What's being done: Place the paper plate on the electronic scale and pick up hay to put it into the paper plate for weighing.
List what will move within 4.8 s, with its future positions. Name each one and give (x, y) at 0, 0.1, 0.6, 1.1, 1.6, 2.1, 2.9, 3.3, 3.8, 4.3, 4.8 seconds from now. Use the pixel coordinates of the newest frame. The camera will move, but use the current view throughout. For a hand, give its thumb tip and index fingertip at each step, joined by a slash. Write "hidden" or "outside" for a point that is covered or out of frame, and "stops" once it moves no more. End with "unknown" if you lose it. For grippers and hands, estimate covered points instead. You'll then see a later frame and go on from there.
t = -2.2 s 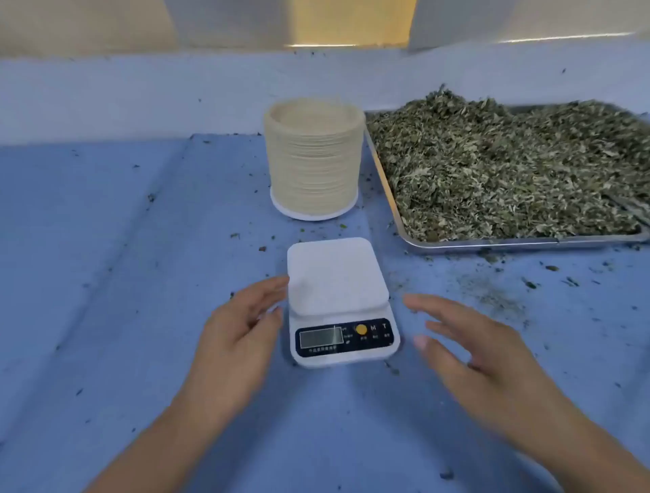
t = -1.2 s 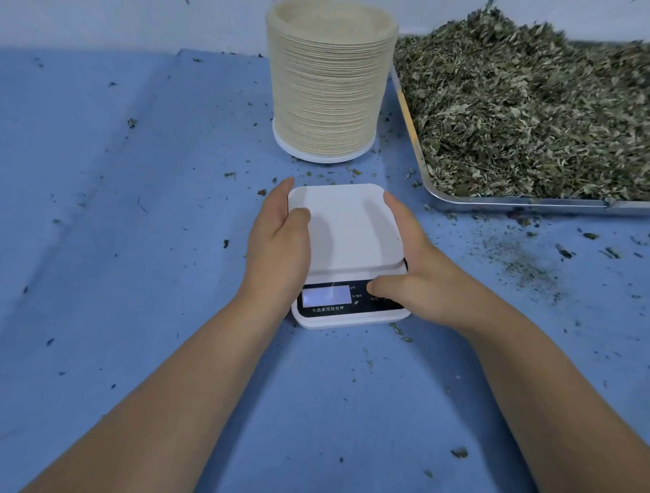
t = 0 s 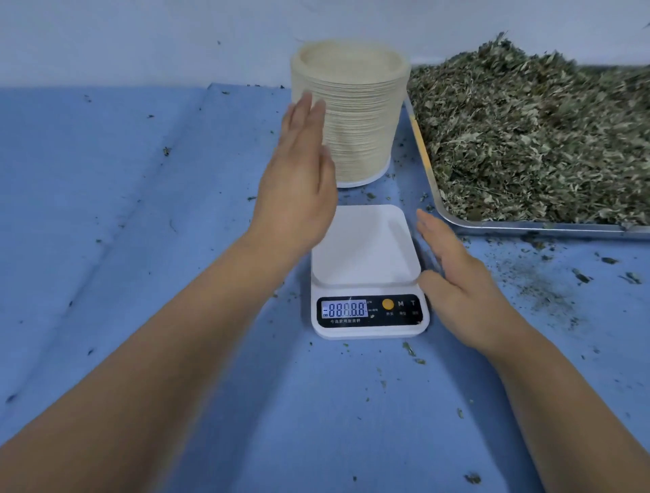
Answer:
beige paper plate: (350, 62) (350, 62) (360, 59) (386, 72) (366, 210) (358, 233) (356, 221) stops
left hand: (314, 151)/(312, 101) (318, 115)/(329, 56) (331, 80)/(346, 80) (328, 103)/(350, 84) (315, 244)/(343, 226) (305, 247)/(303, 207) (305, 226)/(316, 205) (306, 234)/(323, 225) (303, 230)/(309, 216) (292, 214)/(280, 206) (290, 219)/(292, 209)
right hand: (420, 270)/(417, 206) (424, 261)/(427, 200) (422, 270)/(411, 217) (448, 198)/(444, 180) (423, 227)/(410, 222) (430, 236)/(419, 234) (401, 267)/(421, 223) (409, 278)/(421, 231) (406, 279)/(421, 225) (455, 198)/(443, 182) (448, 155)/(463, 155)

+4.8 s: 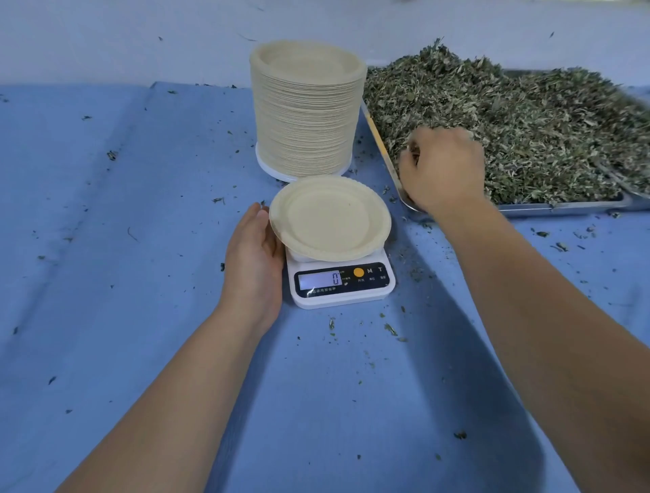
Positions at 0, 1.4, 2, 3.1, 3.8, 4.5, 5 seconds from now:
handful of dried green hay: (427, 163) (378, 114) (331, 218) stops
pinch of dried green hay: hidden hidden hidden hidden (424, 182) (384, 142) (336, 207)
left hand: (264, 216)/(263, 207) (267, 215)/(252, 201) (276, 210)/(254, 194) (268, 214)/(259, 202) (264, 214)/(258, 201) (280, 210)/(265, 206) (272, 207)/(257, 192)
right hand: (408, 147)/(420, 148) (378, 95)/(371, 94) (369, 164)/(363, 152) (421, 190)/(414, 190) (428, 184)/(416, 183) (364, 140)/(360, 128) (359, 180)/(347, 176)

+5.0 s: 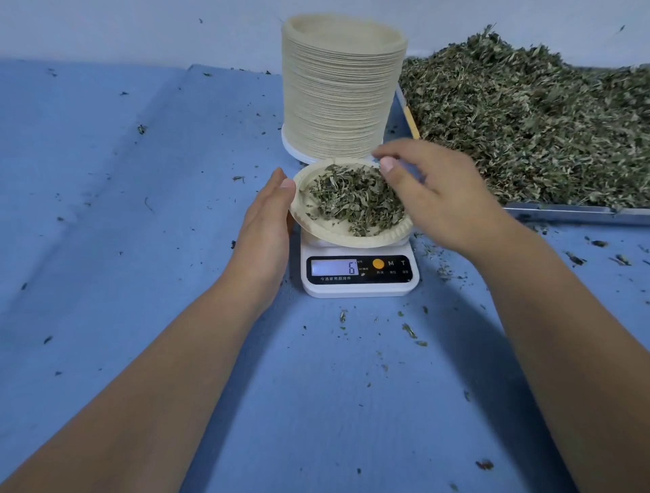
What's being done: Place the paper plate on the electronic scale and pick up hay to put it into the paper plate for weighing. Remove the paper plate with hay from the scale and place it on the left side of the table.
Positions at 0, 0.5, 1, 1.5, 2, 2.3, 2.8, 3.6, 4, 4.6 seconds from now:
beige paper plate: (352, 202) (352, 202) (352, 202) (352, 202) (319, 193) (287, 189) (277, 188) outside outside outside
handful of dried green hay: (353, 201) (353, 201) (353, 201) (353, 201) (319, 191) (284, 187) (276, 187) outside outside outside
left hand: (290, 181)/(278, 170) (287, 182)/(273, 160) (300, 189)/(287, 179) (298, 191)/(287, 177) (258, 200)/(254, 182) (223, 208)/(223, 183) (211, 200)/(213, 172) outside outside outside
right hand: (388, 158)/(375, 155) (373, 184)/(361, 166) (453, 169)/(451, 174) (435, 164)/(436, 172) (389, 173)/(382, 180) (318, 221)/(328, 186) (300, 229)/(318, 201) outside/(16, 160) outside outside

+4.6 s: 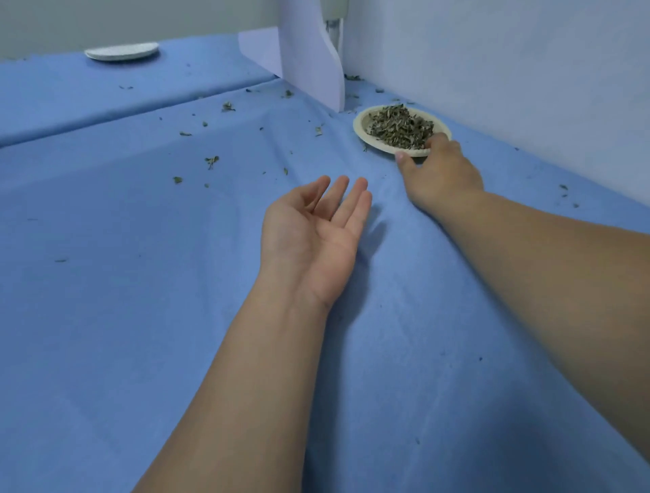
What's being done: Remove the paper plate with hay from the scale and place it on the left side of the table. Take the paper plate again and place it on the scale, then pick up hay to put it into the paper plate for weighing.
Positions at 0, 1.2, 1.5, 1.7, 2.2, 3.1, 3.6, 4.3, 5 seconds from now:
beige paper plate: (402, 130) (388, 101) stops
handful of dried green hay: (400, 126) (387, 94) stops
left hand: (324, 195)/(339, 184) (325, 185)/(338, 180) (366, 212)/(357, 179) (402, 247)/(416, 218) unknown
right hand: (401, 150)/(433, 138) (400, 134)/(439, 116) (421, 184)/(442, 165) (474, 253)/(484, 219) unknown

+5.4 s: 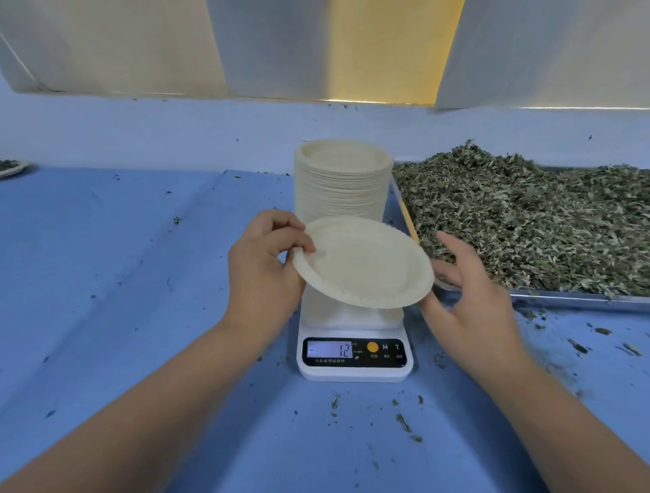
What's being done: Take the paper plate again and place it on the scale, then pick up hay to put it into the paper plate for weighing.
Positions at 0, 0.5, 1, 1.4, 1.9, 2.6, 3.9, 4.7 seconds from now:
beige paper plate: (362, 261) (348, 283) (352, 290) stops
handful of dried green hay: hidden hidden hidden hidden hidden hidden (445, 238) (313, 279)
left hand: (298, 257)/(313, 252) (291, 279)/(298, 263) (272, 267)/(289, 256) (285, 262)/(302, 251) (283, 260)/(301, 253) (367, 328)/(387, 313) (348, 301)/(359, 253) (279, 256)/(271, 230)
right hand: (407, 283)/(428, 233) (418, 307)/(399, 266) (439, 303)/(427, 265) (430, 280)/(436, 274) (424, 249)/(444, 253) (425, 252)/(443, 271) (443, 212)/(454, 235) (316, 243)/(331, 256)

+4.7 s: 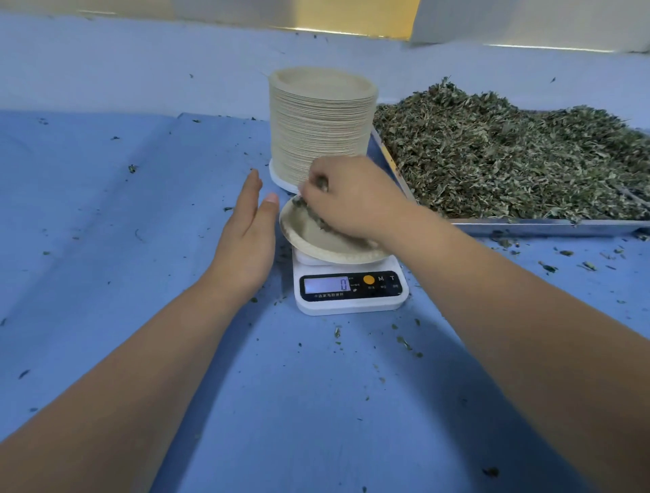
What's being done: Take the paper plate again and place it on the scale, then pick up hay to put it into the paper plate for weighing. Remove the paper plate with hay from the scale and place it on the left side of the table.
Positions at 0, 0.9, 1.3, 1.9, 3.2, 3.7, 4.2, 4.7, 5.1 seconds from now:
beige paper plate: (337, 230) (337, 230) (337, 230) (337, 230) (337, 230) (341, 226) (183, 213) outside outside
handful of dried green hay: (319, 203) (321, 219) (321, 219) (321, 219) (321, 219) (338, 228) (119, 223) outside outside
small clump of dried green hay: hidden hidden (307, 209) (326, 161) (446, 185) hidden hidden hidden hidden
left hand: (267, 195)/(253, 168) (273, 202)/(288, 198) (254, 205)/(275, 203) (270, 199)/(283, 194) (293, 205)/(300, 183) (286, 193)/(294, 193) (128, 201)/(132, 195) outside outside
right hand: (306, 180)/(321, 194) (341, 201)/(338, 180) (307, 215)/(294, 203) (311, 160)/(314, 152) (435, 183)/(433, 175) (385, 216)/(381, 215) (216, 247)/(226, 230) outside outside

